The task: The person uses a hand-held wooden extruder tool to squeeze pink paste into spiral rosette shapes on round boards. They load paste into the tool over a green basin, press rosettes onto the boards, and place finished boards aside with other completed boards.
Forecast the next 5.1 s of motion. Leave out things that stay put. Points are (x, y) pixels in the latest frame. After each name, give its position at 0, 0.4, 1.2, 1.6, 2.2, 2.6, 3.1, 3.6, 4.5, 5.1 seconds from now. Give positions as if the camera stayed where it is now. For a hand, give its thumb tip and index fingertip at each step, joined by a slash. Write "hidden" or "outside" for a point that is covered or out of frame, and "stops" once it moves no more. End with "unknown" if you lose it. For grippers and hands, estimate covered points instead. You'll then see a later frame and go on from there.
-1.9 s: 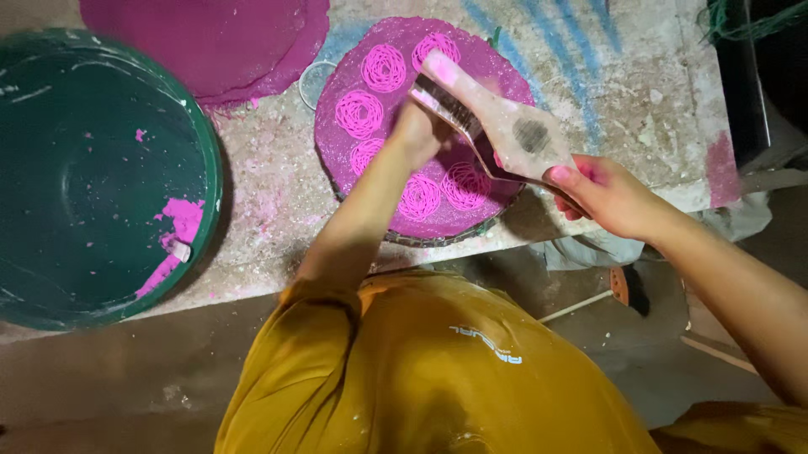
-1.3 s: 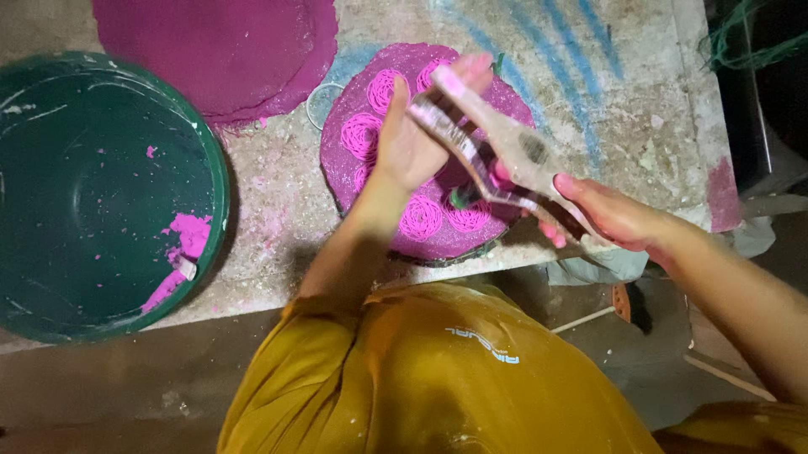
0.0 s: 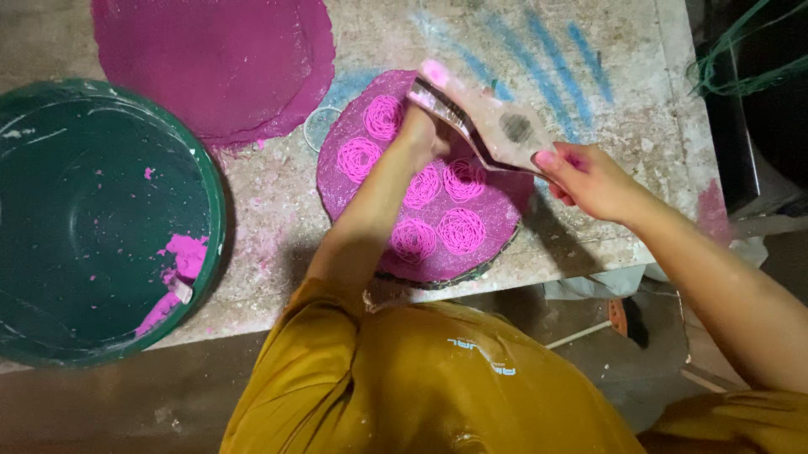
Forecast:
wooden extruder press: (505, 131) (528, 123) (498, 85) (491, 81) (509, 71) (448, 112) outside outside outside outside
pink paste rosette: hidden hidden hidden (463, 140) (463, 140) (463, 140) (463, 140) (472, 142) (489, 146) (149, 207)
left hand: (423, 82)/(462, 96) (457, 133)/(460, 120) (396, 6)/(420, 32) (390, 5)/(413, 31) (448, 52)/(473, 75) (443, 150)/(438, 137) outside/(282, 439) outside/(203, 410) (71, 445)/(31, 407) outside
right hand: (538, 156)/(544, 181) (559, 155)/(560, 177) (527, 98)/(535, 138) (521, 95)/(526, 119) (541, 98)/(550, 123) (505, 168)/(512, 151) outside (196, 400)/(192, 408) (432, 199)/(445, 183) outside

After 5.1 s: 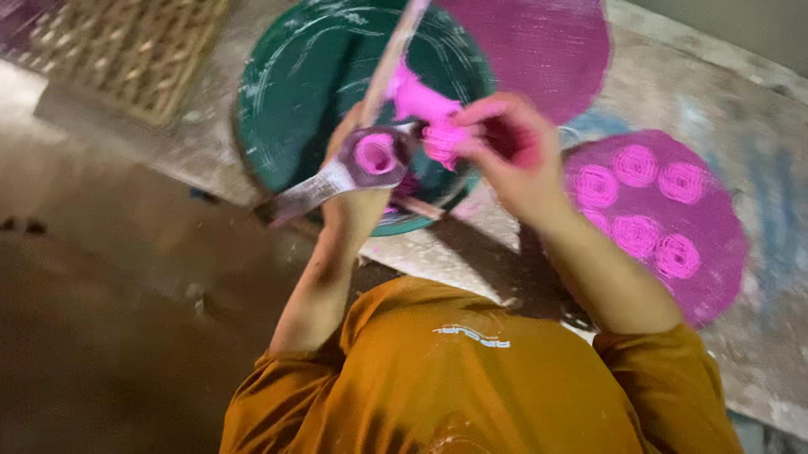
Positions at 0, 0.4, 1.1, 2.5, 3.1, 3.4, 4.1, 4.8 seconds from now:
wooden extruder press: (379, 145) (227, 128) (191, 88) (230, 83) (282, 102) (279, 125) (227, 99) (553, 200)
narrow spatula: (417, 206) (380, 182) (394, 169) (369, 151) (398, 120) (371, 137) (346, 103) hidden
pink paste rosette: (444, 141) (307, 151) (332, 133) hidden hidden hidden hidden hidden
left hand: (401, 161)/(379, 114) (257, 129)/(200, 93) (206, 104)/(150, 61) (258, 114)/(209, 58) (277, 117)/(223, 47) (285, 149)/(272, 99) (247, 120)/(182, 61) (491, 272)/(508, 246)
right hand: (455, 151)/(460, 127) (345, 188)/(349, 158) (343, 161)/(348, 159) (342, 176)/(312, 139) (342, 122)/(341, 107) (315, 143)/(310, 135) (318, 138)/(306, 104) (734, 222)/(681, 109)

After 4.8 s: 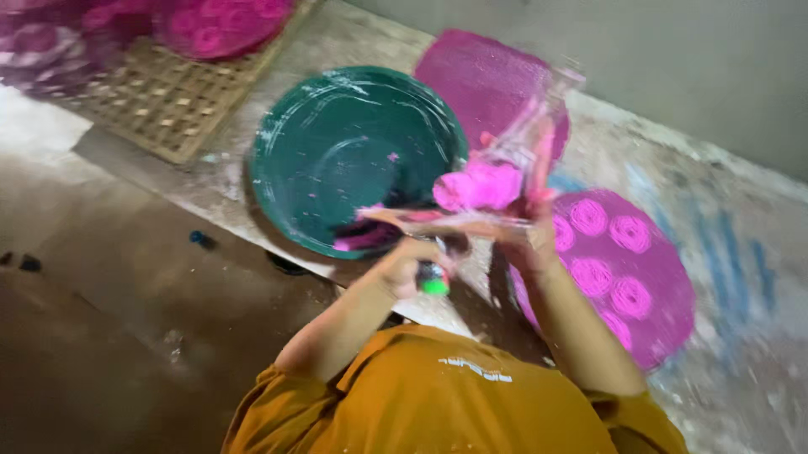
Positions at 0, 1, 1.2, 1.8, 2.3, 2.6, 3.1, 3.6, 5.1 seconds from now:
wooden extruder press: (480, 202) outside outside (801, 266) outside (803, 264) outside outside (691, 355)
round magenta mesh sheet: (486, 88) (486, 88) (486, 88) (486, 88) (486, 88) (486, 88) (486, 88) (499, 119) (619, 277)
left hand: (444, 261)/(459, 246) outside outside (740, 181)/(756, 182) (753, 182)/(769, 184) (745, 176)/(778, 194) (695, 246)/(697, 234) (545, 164)/(540, 158) (665, 239)/(707, 255)
right hand: (560, 200)/(542, 144) outside outside outside/(802, 333) outside outside outside outside/(792, 414) (765, 412)/(685, 400)

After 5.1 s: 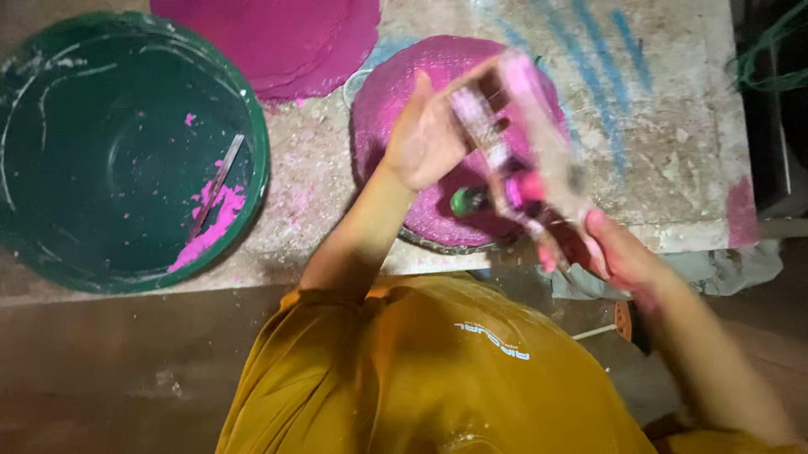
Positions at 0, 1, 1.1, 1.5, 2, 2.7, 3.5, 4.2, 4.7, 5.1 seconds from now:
wooden extruder press: (530, 183) (440, 154) (452, 149) (461, 137) (478, 106) (393, 100) (400, 73) (414, 51) (400, 33) (399, 25)
left hand: (422, 78)/(490, 66) (306, 76)/(339, 94) (318, 76)/(350, 95) (381, 108)/(401, 104) (398, 187)/(410, 145) (262, 42)/(298, 63) (286, 31)/(330, 29) (321, 36)/(328, 17) outside outside
right hand: (601, 209)/(542, 228) (479, 168)/(495, 204) (491, 162)/(510, 199) (499, 154)/(504, 177) (514, 129)/(508, 151) (428, 104)/(448, 131) (437, 86)/(452, 103) (453, 61)/(464, 99) (431, 35)/(444, 58) (431, 33)/(449, 62)

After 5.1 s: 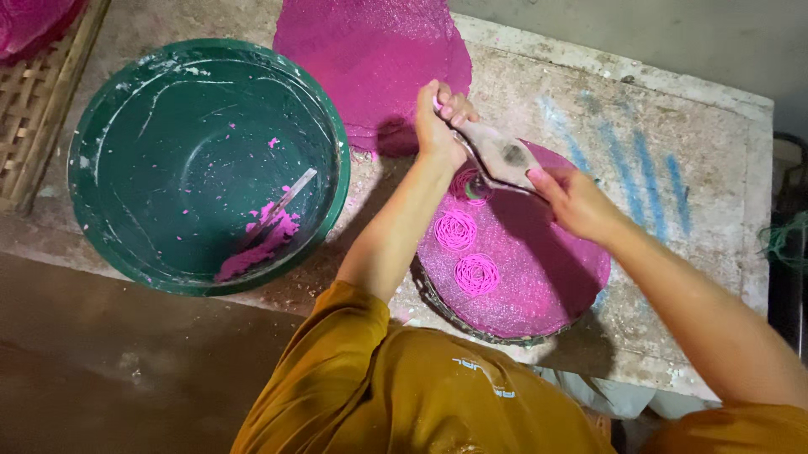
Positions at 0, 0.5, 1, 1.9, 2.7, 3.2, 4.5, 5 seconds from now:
wooden extruder press: (505, 158) (527, 151) (540, 162) (140, 240) (111, 232) (107, 227) (111, 217) (90, 211)
pink paste rosette: (470, 188) (470, 188) (470, 188) hidden (415, 208) (438, 202) (43, 246) (87, 224)
left hand: (433, 76)/(441, 100) (463, 101)/(503, 139) (483, 188)/(479, 164) (77, 273)/(101, 245) (145, 267)/(141, 257) (152, 264)/(143, 262) (138, 224)/(94, 194) (119, 212)/(87, 193)
right hand: (532, 174)/(536, 196) (556, 171)/(562, 192) (563, 201)/(567, 207) (322, 232)/(309, 207) (425, 204)/(439, 175) (443, 203)/(452, 186) (131, 245)/(70, 238) (160, 193)/(158, 182)

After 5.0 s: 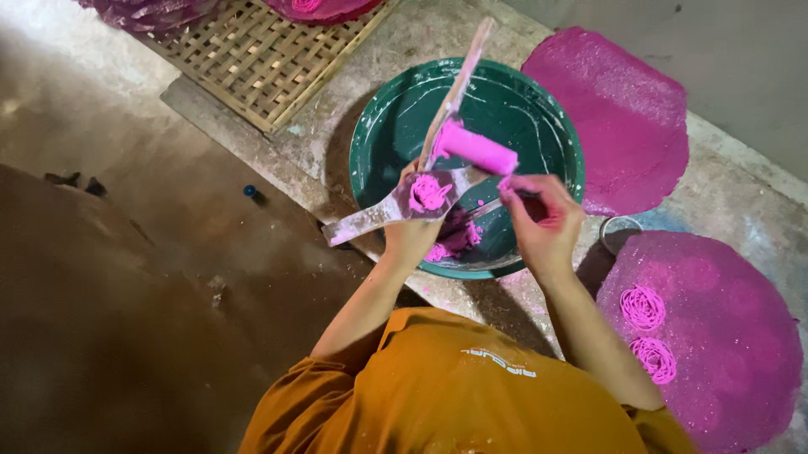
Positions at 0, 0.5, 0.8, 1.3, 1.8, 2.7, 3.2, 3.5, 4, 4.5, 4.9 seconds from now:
wooden extruder press: (432, 183) (379, 182) (392, 187) (401, 187) (399, 179) (435, 185) (446, 184) (422, 175) (423, 161) (442, 149) (406, 113)
narrow spatula: (477, 214) (464, 220) (457, 223) (474, 268) (497, 272) (469, 218) (473, 183) (476, 162) (482, 183) (482, 197) (456, 219)
pink paste rosette: (428, 193) (378, 193) (395, 203) (404, 204) (402, 191) hidden hidden hidden hidden hidden hidden
left hand: (452, 192)/(439, 169) (407, 181)/(374, 144) (413, 184)/(382, 150) (409, 183)/(391, 153) (416, 186)/(388, 146) (442, 215)/(436, 172) (455, 226)/(453, 173) (421, 188)/(417, 144) (437, 181)/(426, 147) (452, 168)/(440, 123) (421, 135)/(403, 100)
right hand: (506, 192)/(509, 184) (479, 199)/(463, 191) (488, 205)/(487, 204) (486, 250)/(485, 246) (514, 260)/(508, 255) (534, 221)/(503, 200) (488, 214)/(460, 193) (555, 184)/(536, 168) (550, 204)/(523, 191) (514, 225)/(506, 188) (496, 249)/(484, 221)

